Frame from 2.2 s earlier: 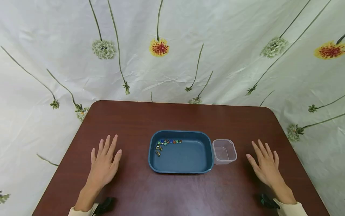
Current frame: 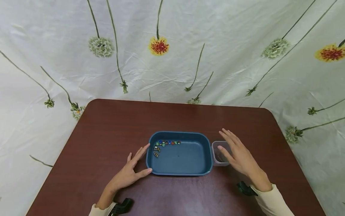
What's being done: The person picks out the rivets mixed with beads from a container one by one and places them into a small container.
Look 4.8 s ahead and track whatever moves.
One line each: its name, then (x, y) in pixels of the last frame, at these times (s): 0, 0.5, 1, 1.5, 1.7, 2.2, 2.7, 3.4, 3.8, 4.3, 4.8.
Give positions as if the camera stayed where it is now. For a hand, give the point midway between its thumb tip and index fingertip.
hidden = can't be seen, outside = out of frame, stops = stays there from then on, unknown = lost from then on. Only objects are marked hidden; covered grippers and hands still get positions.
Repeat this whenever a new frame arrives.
right hand: (212, 140) (200, 141) (193, 142) (184, 144) (181, 144) (175, 148) (172, 148) (163, 148) (158, 149) (154, 150) (152, 151)

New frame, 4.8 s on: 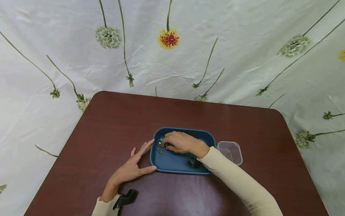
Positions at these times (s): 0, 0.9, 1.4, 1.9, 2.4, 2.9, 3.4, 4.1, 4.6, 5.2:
small metal rivet: (163, 147) (163, 146) (164, 146) (164, 146) (165, 146) (167, 145) (174, 143) (187, 143) (197, 143) (207, 144)
right hand: (157, 147) (157, 147) (158, 147) (157, 146) (160, 146) (162, 146) (168, 143) (181, 143) (190, 144) (200, 145)

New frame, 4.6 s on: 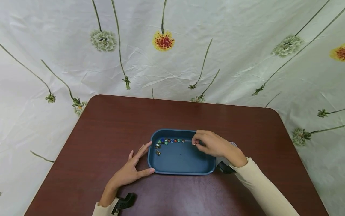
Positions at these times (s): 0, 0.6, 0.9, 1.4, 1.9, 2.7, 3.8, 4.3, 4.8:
small metal rivet: (194, 144) (204, 145) (209, 146) (215, 148) (219, 148) (222, 158) (222, 158) (222, 158) hidden
right hand: (187, 145) (198, 145) (202, 147) (208, 149) (212, 148) (214, 148) (214, 147) (211, 145) (205, 143)

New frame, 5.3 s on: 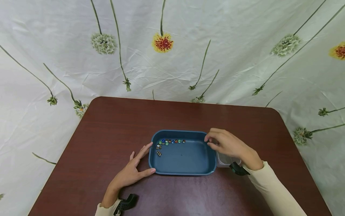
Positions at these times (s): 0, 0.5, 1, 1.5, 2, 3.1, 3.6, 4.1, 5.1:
right hand: (200, 143) (191, 144) (181, 143) (171, 145) (164, 149) (153, 153) (153, 154) (154, 155) (156, 153)

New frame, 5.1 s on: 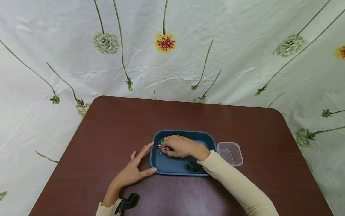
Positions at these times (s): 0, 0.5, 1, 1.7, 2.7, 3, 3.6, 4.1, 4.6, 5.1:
small metal rivet: (164, 152) (168, 149) (176, 147) (195, 144) (217, 146) (219, 148) (224, 150) (225, 152) (225, 158) hidden
right hand: (157, 152) (162, 149) (169, 147) (188, 145) (210, 148) (213, 149) (217, 152) (218, 152) (218, 150) (215, 148)

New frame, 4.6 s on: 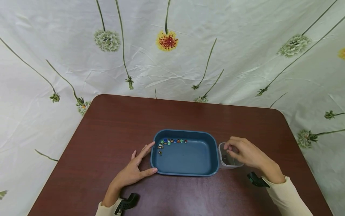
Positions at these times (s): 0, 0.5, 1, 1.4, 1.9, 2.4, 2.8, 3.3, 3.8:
right hand: (219, 151) (216, 148) (210, 146) (206, 145) (198, 145) (190, 145) (180, 146) (169, 149) (159, 151)

